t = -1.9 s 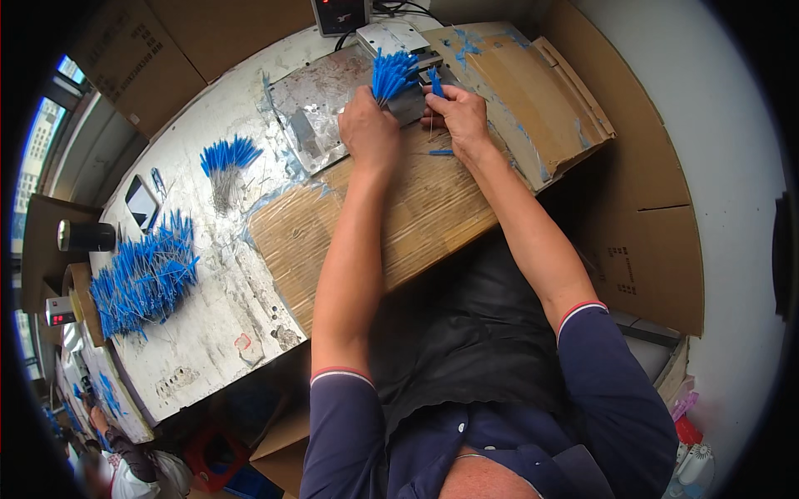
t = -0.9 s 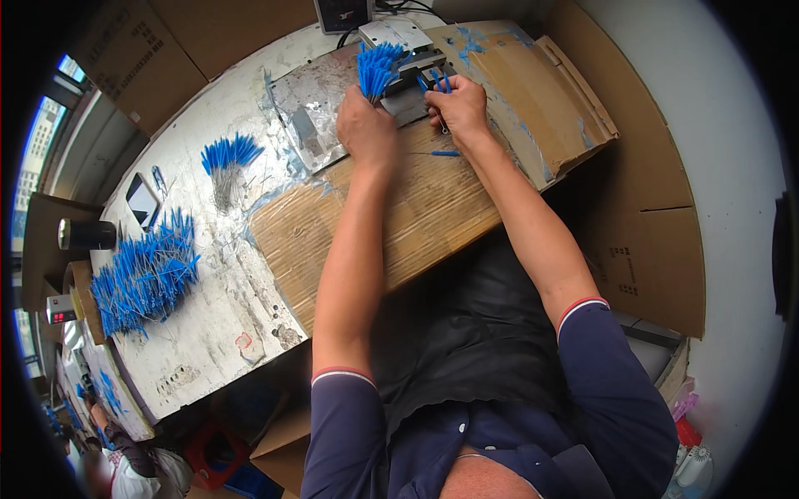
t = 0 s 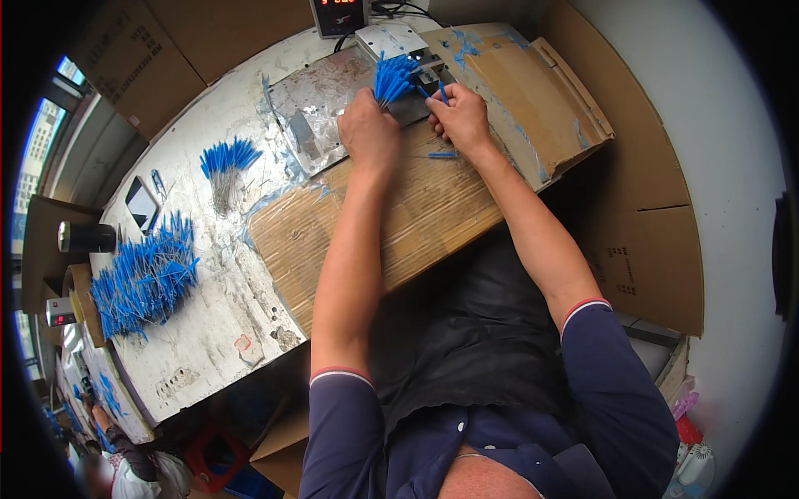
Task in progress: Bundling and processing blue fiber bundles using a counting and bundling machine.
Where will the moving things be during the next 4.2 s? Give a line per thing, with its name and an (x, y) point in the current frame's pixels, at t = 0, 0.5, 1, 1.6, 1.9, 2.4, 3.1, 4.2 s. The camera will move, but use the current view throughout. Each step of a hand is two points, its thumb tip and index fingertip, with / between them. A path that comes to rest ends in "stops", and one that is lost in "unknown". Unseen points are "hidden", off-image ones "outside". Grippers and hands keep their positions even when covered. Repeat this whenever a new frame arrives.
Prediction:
large bundle of blue-tipped needles: (391, 84) (376, 81) (376, 81) (394, 87) (395, 86) (373, 81) (391, 84) (387, 84)
few blue-tipped needles: (439, 95) (433, 92) (429, 86) (431, 114) (430, 114) (420, 91) hidden hidden
right hand: (429, 103)/(433, 102) (429, 99)/(432, 96) (422, 90)/(426, 90) (437, 117)/(445, 109) (435, 118)/(444, 118) (422, 97)/(431, 101) (421, 119)/(428, 118) (452, 157)/(463, 141)

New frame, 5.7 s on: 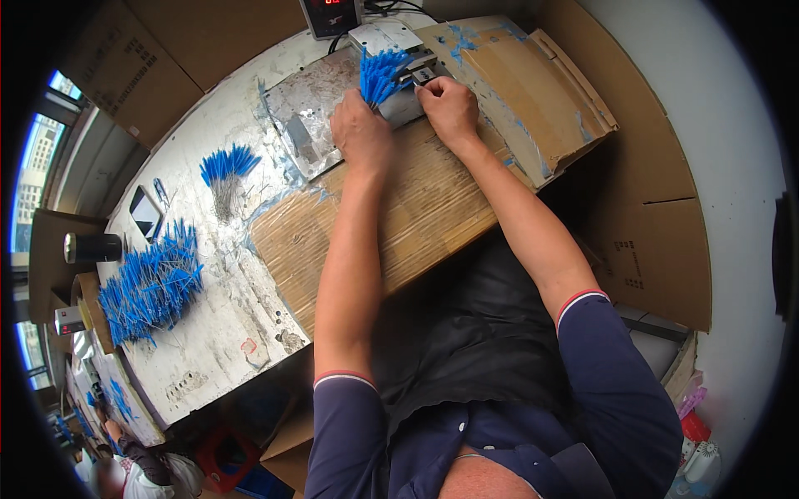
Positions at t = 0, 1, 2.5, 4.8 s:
large bundle of blue-tipped needles: (378, 81) (371, 87) (366, 125) (224, 176)
left hand: (372, 103)/(362, 95) (364, 110)/(362, 102) (400, 124)/(394, 116) (219, 195)/(213, 188)
right hand: (417, 89)/(426, 94) (460, 61)/(439, 79) (351, 126)/(356, 122) (389, 129)/(389, 128)

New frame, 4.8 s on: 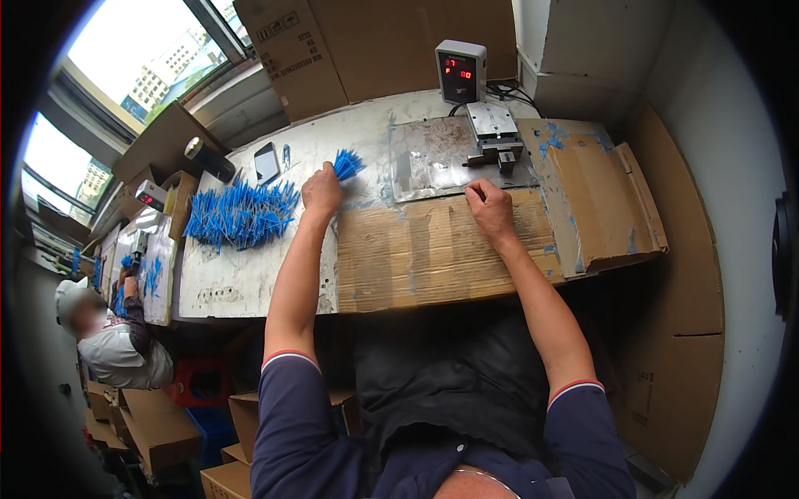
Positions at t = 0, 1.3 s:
left hand: (329, 182)/(327, 175) (355, 187)/(356, 185)
right hand: (469, 190)/(470, 190) (351, 178)/(351, 180)

